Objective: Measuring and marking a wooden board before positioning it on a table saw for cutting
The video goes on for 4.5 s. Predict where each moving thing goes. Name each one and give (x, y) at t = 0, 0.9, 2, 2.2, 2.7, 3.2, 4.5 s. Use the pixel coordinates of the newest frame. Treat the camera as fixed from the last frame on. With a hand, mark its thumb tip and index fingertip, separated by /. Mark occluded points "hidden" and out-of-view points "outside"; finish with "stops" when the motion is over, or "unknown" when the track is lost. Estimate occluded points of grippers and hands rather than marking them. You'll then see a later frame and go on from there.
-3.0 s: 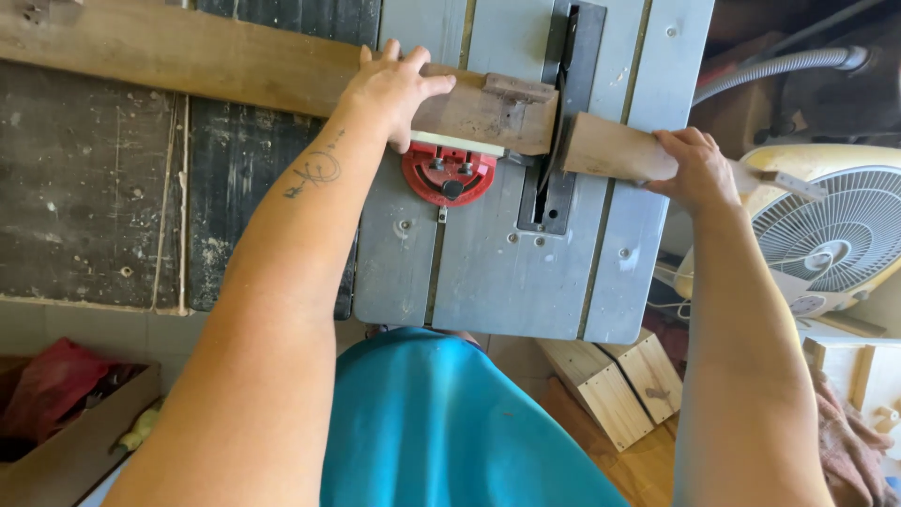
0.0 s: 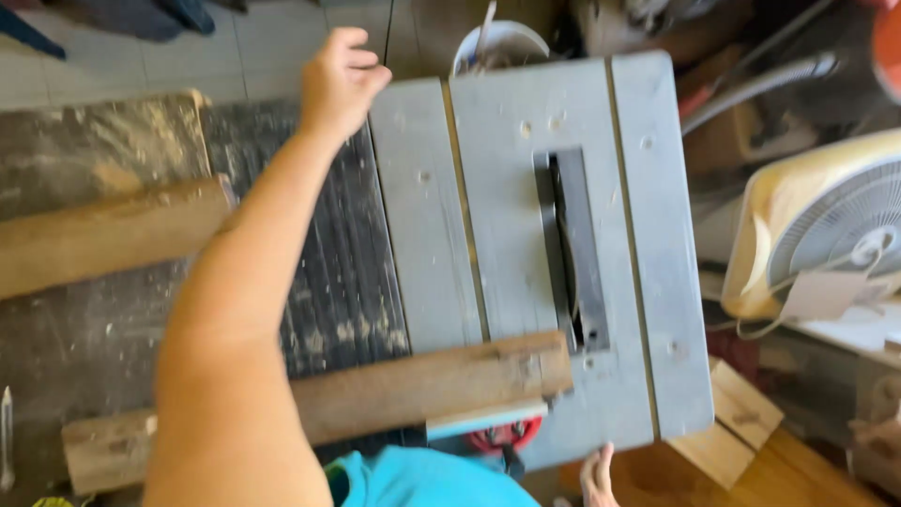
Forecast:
long wooden board with a block at each end: (331, 404) (331, 404) (331, 404) (331, 404) (331, 404) (354, 411) (233, 502)
red miter gauge: (500, 431) (500, 431) (500, 431) (500, 431) (500, 431) (506, 456) outside
left hand: (386, 77)/(366, 42) outside outside outside outside/(259, 467) (326, 461)/(327, 379) outside
right hand: outside/(592, 460) outside/(545, 496) (336, 435)/(333, 434) (338, 439)/(339, 440) (446, 500)/outside (503, 488)/(514, 481) outside

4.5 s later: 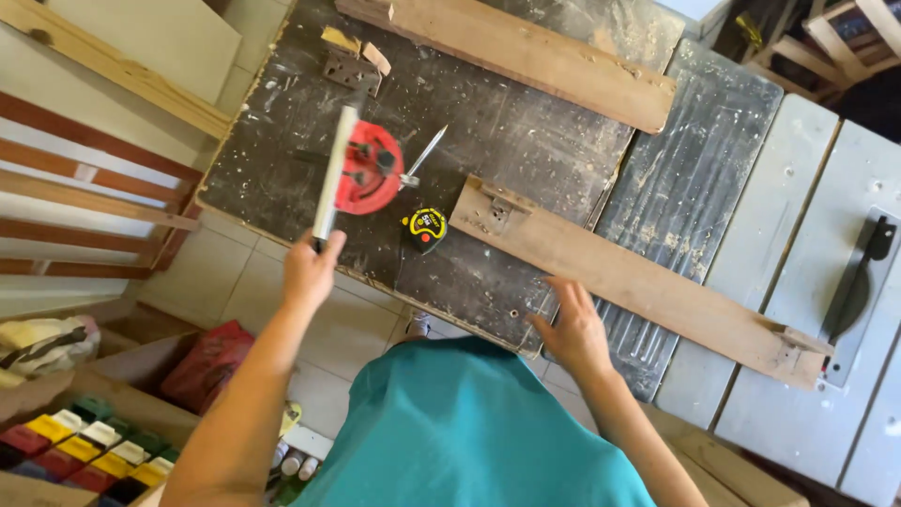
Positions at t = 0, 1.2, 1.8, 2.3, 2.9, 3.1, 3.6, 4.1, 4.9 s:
long wooden board with a block at each end: (636, 284) (585, 282) (555, 260) (552, 208) (799, 198) (739, 215) (626, 216) (577, 221) (573, 222)
red miter gauge: (362, 168) (331, 137) stops
left hand: (340, 232)/(332, 245) (344, 229)/(360, 195) (385, 293)/(384, 257) unknown
right hand: (532, 318)/(549, 280) (531, 309)/(539, 241) (526, 294)/(526, 226) (565, 234)/(615, 242) (845, 211)/(793, 234) (836, 199)/(778, 204) (676, 207)/(640, 208) (616, 215)/(594, 231) (600, 233)/(586, 252)

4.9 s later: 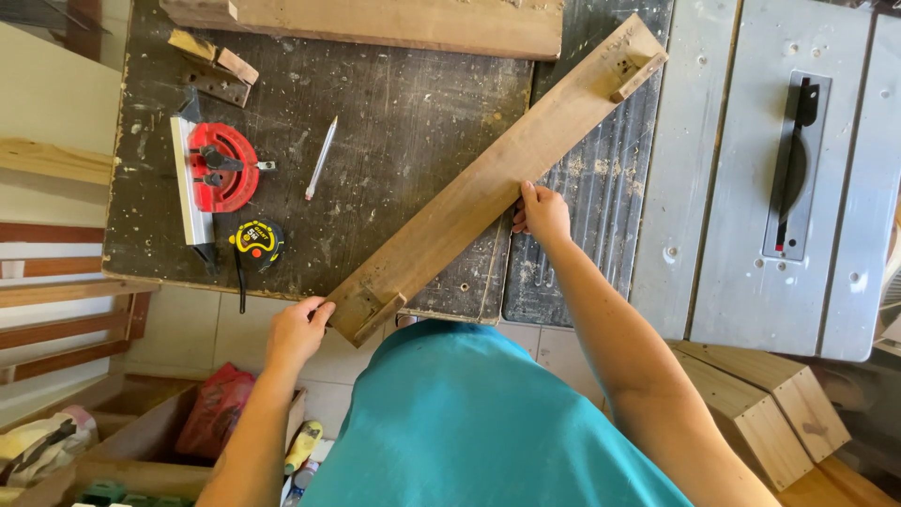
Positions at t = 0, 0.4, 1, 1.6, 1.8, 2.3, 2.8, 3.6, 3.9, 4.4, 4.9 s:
long wooden board with a block at each end: (490, 183) (507, 174) (514, 167) (557, 171) (570, 172) (616, 133) (522, 265) (516, 272) stops
silver pencil: (322, 158) (322, 158) (322, 158) (322, 158) (322, 158) (322, 158) (322, 158) (319, 160) (251, 142) (219, 251) (257, 336)
yellow and black tape measure: (256, 241) (256, 241) (256, 241) (256, 241) (256, 241) (256, 241) (256, 241) (256, 241) (256, 241) (267, 260) (348, 338)
left hand: (331, 306)/(329, 304) (333, 305)/(328, 304) (353, 304)/(354, 309) (427, 340)/(430, 330) (452, 350)/(451, 336) (421, 279)/(427, 265) (361, 269)/(371, 264) (338, 177)/(321, 172) (295, 168)/(292, 170) (279, 289)/(263, 250) (331, 364)/(314, 334)
right hand: (525, 184)/(518, 206) (517, 194)/(518, 212) (510, 200)/(548, 185) (513, 167)/(597, 171) (534, 168)/(596, 173) (566, 159)/(663, 63) (542, 307)/(524, 231) (523, 310)/(515, 242) (475, 290)/(473, 263) (349, 329)/(344, 289) (342, 379)/(342, 327)

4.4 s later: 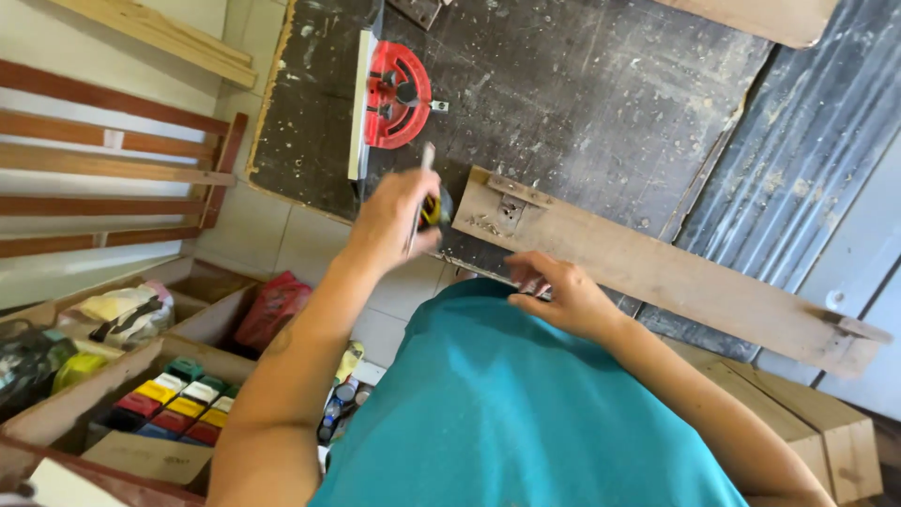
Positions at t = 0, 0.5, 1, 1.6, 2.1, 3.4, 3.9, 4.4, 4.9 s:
silver pencil: (418, 200) (466, 310) (456, 281) (444, 187) (447, 181) hidden (462, 206) (471, 211) (475, 217)
yellow and black tape measure: (434, 210) (521, 317) (545, 312) (680, 291) (708, 299) outside outside outside outside
left hand: (436, 241)/(435, 198) (504, 342)/(487, 305) (484, 310)/(474, 285) (464, 196)/(453, 180) (466, 193)/(450, 181) unknown
right hand: (512, 304)/(511, 260) (505, 357)/(499, 299) (525, 337)/(530, 296) (666, 285)/(661, 279) (689, 292)/(684, 290) (888, 359)/(875, 363) (843, 352)/(843, 365) (821, 339)/(824, 355) (823, 345)/(824, 358)

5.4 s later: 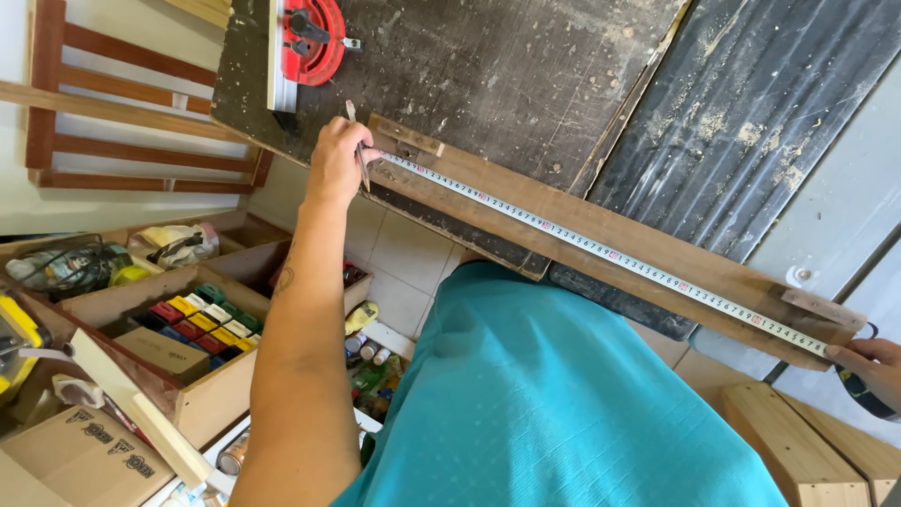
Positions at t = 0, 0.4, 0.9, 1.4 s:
silver pencil: (358, 146) (355, 159) (410, 183) (476, 212)
left hand: (378, 152)/(367, 144) (375, 160)/(363, 163) (373, 173)/(357, 161) (497, 205)/(508, 211)
right hand: (823, 345)/(824, 354) (826, 344)/(825, 357) (828, 338)/(829, 348) (840, 342)/(843, 352)

